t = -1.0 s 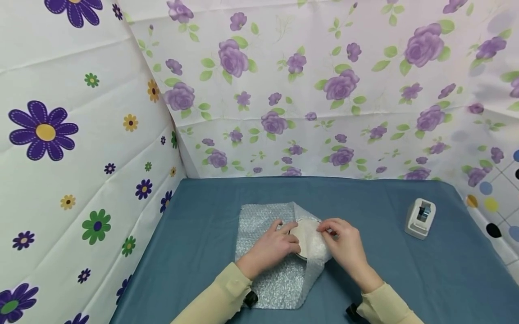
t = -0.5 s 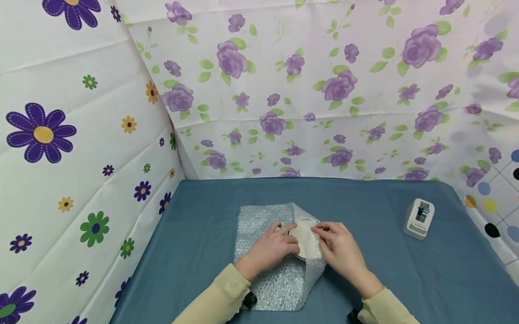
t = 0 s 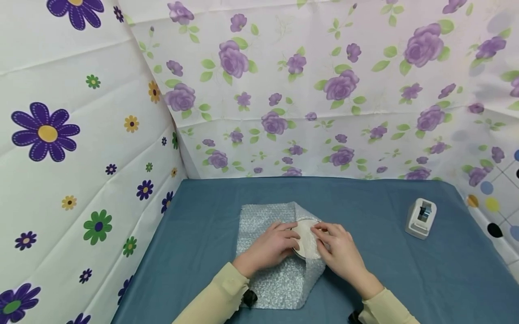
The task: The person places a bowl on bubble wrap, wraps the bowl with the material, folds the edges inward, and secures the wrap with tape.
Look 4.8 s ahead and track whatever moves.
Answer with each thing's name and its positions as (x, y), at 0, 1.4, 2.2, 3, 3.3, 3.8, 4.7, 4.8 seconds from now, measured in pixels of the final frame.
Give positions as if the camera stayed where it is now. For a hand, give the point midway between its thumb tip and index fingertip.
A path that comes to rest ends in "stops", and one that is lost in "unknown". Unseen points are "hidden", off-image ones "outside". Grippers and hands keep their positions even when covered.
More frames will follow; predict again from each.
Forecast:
bubble wrap sheet: (281, 257) (275, 256) (277, 256) (275, 254) (277, 254) (282, 259) (293, 262) (293, 262)
left hand: (292, 249) (245, 215) (241, 204) (246, 206) (255, 205) (276, 215) (298, 233) (299, 235)
right hand: (309, 232) (301, 239) (302, 241) (302, 242) (302, 242) (306, 241) (315, 230) (315, 229)

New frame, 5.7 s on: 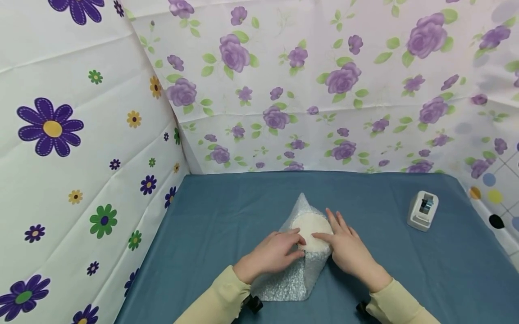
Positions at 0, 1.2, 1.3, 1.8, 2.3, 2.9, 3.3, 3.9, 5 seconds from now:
bubble wrap sheet: (295, 253) (283, 244) stops
left hand: (301, 247) (240, 233) (240, 239) (243, 245) (236, 246) (231, 249) (228, 249) (227, 256) (227, 245)
right hand: (321, 236) (311, 235) stops

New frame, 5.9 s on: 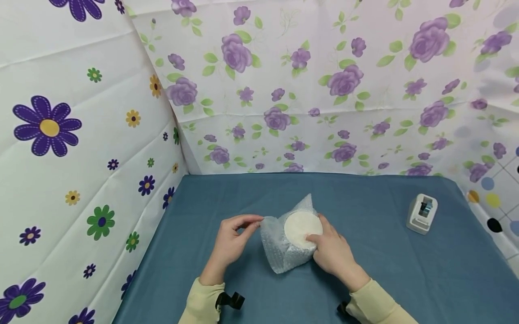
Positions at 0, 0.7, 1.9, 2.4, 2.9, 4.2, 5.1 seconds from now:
bubble wrap sheet: (290, 238) (298, 233) (300, 233) (302, 232) (303, 232) (310, 231) (311, 230)
left hand: (259, 220) (291, 220) (288, 221) (293, 228) (297, 237) (304, 239) (307, 238)

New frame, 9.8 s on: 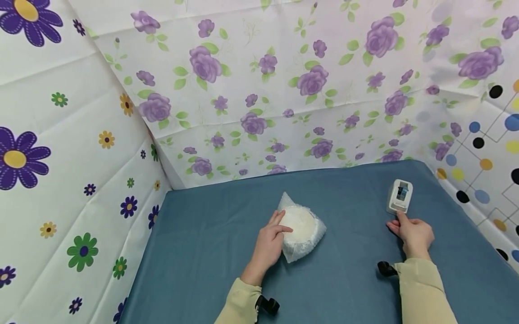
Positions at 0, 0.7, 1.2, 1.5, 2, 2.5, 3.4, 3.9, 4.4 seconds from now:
piece of clear tape: (399, 211) (394, 215) (359, 213) (321, 220) (303, 225) stops
right hand: (392, 214) (388, 218) (360, 214) (321, 220) (304, 217) (300, 219) (300, 220) (301, 221) (303, 216)

